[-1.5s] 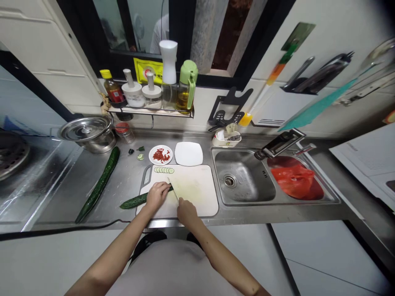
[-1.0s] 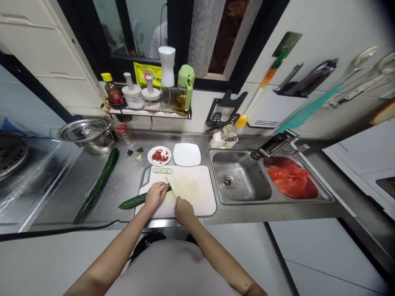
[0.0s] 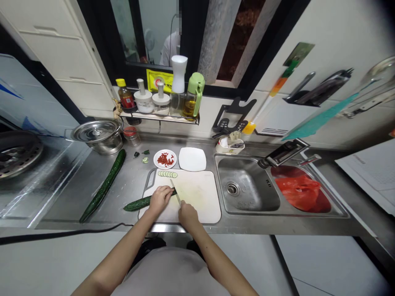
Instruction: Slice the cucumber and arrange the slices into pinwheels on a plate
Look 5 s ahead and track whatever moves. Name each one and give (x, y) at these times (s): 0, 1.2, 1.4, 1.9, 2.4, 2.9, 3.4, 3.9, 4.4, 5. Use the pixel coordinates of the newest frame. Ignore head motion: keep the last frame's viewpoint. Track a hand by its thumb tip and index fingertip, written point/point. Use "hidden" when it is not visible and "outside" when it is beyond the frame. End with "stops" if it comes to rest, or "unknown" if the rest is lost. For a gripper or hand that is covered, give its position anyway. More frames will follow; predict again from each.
kitchen knife: (177, 194) (185, 196) (184, 194) (188, 199) (190, 200) (193, 196) (196, 193) (199, 191) stops
cut cucumber: (147, 201) (148, 201) (147, 202) (147, 202) (147, 202) (147, 202) (147, 202) (152, 200) (133, 186) (133, 182)
left hand: (171, 192)/(174, 191) (171, 194)/(174, 189) (170, 192)/(172, 190) (180, 187)/(181, 182) (180, 183)/(180, 183) (176, 174)/(176, 175) (170, 181)/(170, 179) (156, 203)/(161, 194) (140, 183)/(137, 176) (141, 180)/(136, 174)
right hand: (184, 209)/(181, 206) (188, 210)/(190, 205) (189, 208)/(190, 204) (191, 211)/(193, 199) (195, 213)/(196, 202) (200, 211)/(202, 202) (202, 207)/(202, 201) (204, 202)/(203, 199) stops

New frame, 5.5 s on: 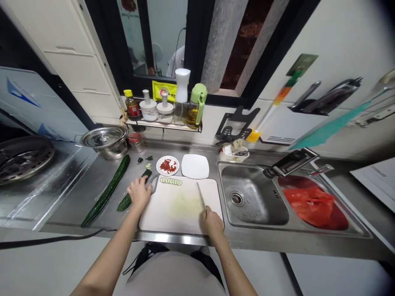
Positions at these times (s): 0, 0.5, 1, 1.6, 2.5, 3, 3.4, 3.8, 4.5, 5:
kitchen knife: (201, 198) (200, 199) (200, 199) (190, 205) (179, 212) (179, 211) (178, 209) (180, 211) (178, 206) (185, 207)
round cucumber slice: (180, 183) (179, 182) (180, 182) (169, 198) stops
left hand: (150, 184)/(147, 177) (178, 183)/(177, 180) (178, 183)/(180, 183) (167, 197)/(167, 195) stops
right hand: (207, 212)/(205, 211) (206, 212)/(205, 212) (206, 212)/(205, 212) (199, 217)/(198, 219) (190, 225)/(188, 226) (189, 224)/(187, 224) (187, 221)/(186, 220) (191, 225)/(189, 225) (191, 218)/(188, 218) (195, 217)/(195, 220)

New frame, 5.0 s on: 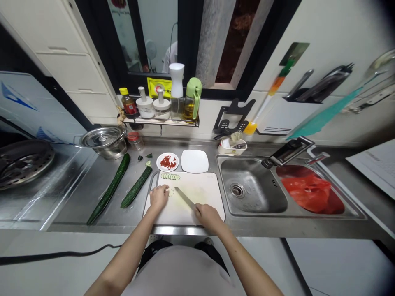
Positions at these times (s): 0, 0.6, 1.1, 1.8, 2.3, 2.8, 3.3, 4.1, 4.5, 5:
kitchen knife: (187, 200) (193, 199) (194, 198) (195, 198) (195, 197) (196, 198) (195, 198) (183, 206) (183, 206) (180, 203)
round cucumber slice: (170, 192) (171, 192) (172, 192) (164, 181) stops
round cucumber slice: (177, 177) (177, 177) (177, 177) (177, 177) (177, 177) (179, 178) (177, 188) (172, 193) stops
left hand: (167, 191)/(169, 188) (169, 191)/(171, 190) (169, 190)/(171, 191) (161, 180)/(162, 181) (169, 179)/(170, 178) (177, 179)/(178, 176) (175, 186)/(175, 183) (169, 193)/(170, 191) stops
right hand: (197, 208)/(197, 211) (203, 210)/(202, 213) (202, 209)/(202, 212) (202, 209)/(202, 212) (202, 208)/(201, 210) (203, 209)/(201, 212) (203, 210)/(201, 212) (194, 218)/(193, 218) (193, 220)/(191, 219) (191, 217)/(188, 215)

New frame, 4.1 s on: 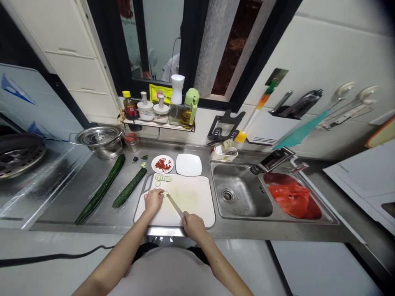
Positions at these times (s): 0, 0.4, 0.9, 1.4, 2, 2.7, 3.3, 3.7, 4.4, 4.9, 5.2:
kitchen knife: (176, 206) (175, 207) (173, 204) (173, 203) (173, 203) (175, 204) (179, 200) (186, 198) stops
round cucumber slice: (165, 194) (166, 194) (165, 194) (165, 194) (165, 193) (165, 193) (166, 193) (166, 193) (156, 185) hidden hidden
left hand: (162, 194)/(164, 192) (162, 194)/(163, 193) (162, 194)/(163, 193) (162, 194)/(163, 192) (162, 194)/(163, 192) (162, 194)/(163, 192) (162, 194)/(163, 192) (164, 192)/(164, 191) (154, 184)/(156, 183) (157, 183)/(157, 181) (166, 179)/(167, 177)
right hand: (185, 218)/(185, 219) (185, 220)/(183, 219) (183, 218)/(180, 216) (181, 216)/(179, 214) (181, 216)/(179, 215) (187, 217)/(183, 215) (190, 203)/(187, 205) (196, 208)/(196, 210) stops

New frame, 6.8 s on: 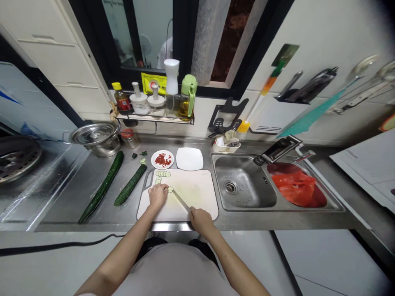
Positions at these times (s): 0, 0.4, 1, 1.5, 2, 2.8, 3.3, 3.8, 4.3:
kitchen knife: (182, 201) (182, 202) (181, 201) (180, 199) (178, 197) (181, 194) (183, 194) (191, 191) (191, 192)
round cucumber slice: (170, 189) (170, 189) (170, 189) (170, 189) (170, 189) (170, 189) (170, 190) (171, 189) (158, 185)
left hand: (167, 189)/(168, 188) (166, 189)/(168, 188) (166, 189)/(168, 188) (166, 189)/(168, 187) (166, 189)/(168, 186) (166, 189)/(169, 187) (167, 189)/(169, 187) (169, 188)/(170, 189) (155, 185)/(158, 182)
right hand: (193, 213)/(192, 214) (193, 214)/(191, 213) (193, 212)/(190, 212) (191, 209)/(188, 208) (190, 208)/(187, 207) (194, 203)/(190, 202) (195, 202)/(194, 202) (199, 203)/(198, 204) (199, 203)/(198, 204)

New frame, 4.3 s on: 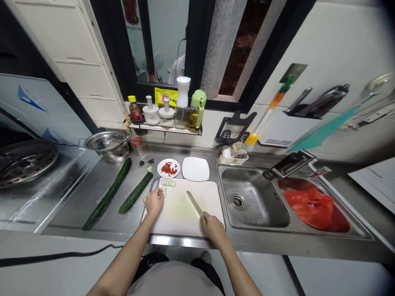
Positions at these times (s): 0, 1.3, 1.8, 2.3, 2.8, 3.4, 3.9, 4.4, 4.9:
kitchen knife: (196, 205) (196, 204) (196, 204) (190, 213) (187, 214) (187, 215) (185, 212) stops
round cucumber slice: (173, 184) (174, 184) (177, 195) (176, 201) stops
left hand: (160, 194)/(162, 192) (172, 185)/(173, 182) (174, 193)/(176, 191) (171, 200)/(173, 200) stops
right hand: (204, 217)/(203, 218) (204, 217)/(203, 217) (204, 217)/(202, 218) (200, 224)/(199, 226) (198, 229)/(196, 229) (198, 230)/(195, 229) (195, 226)/(192, 225) stops

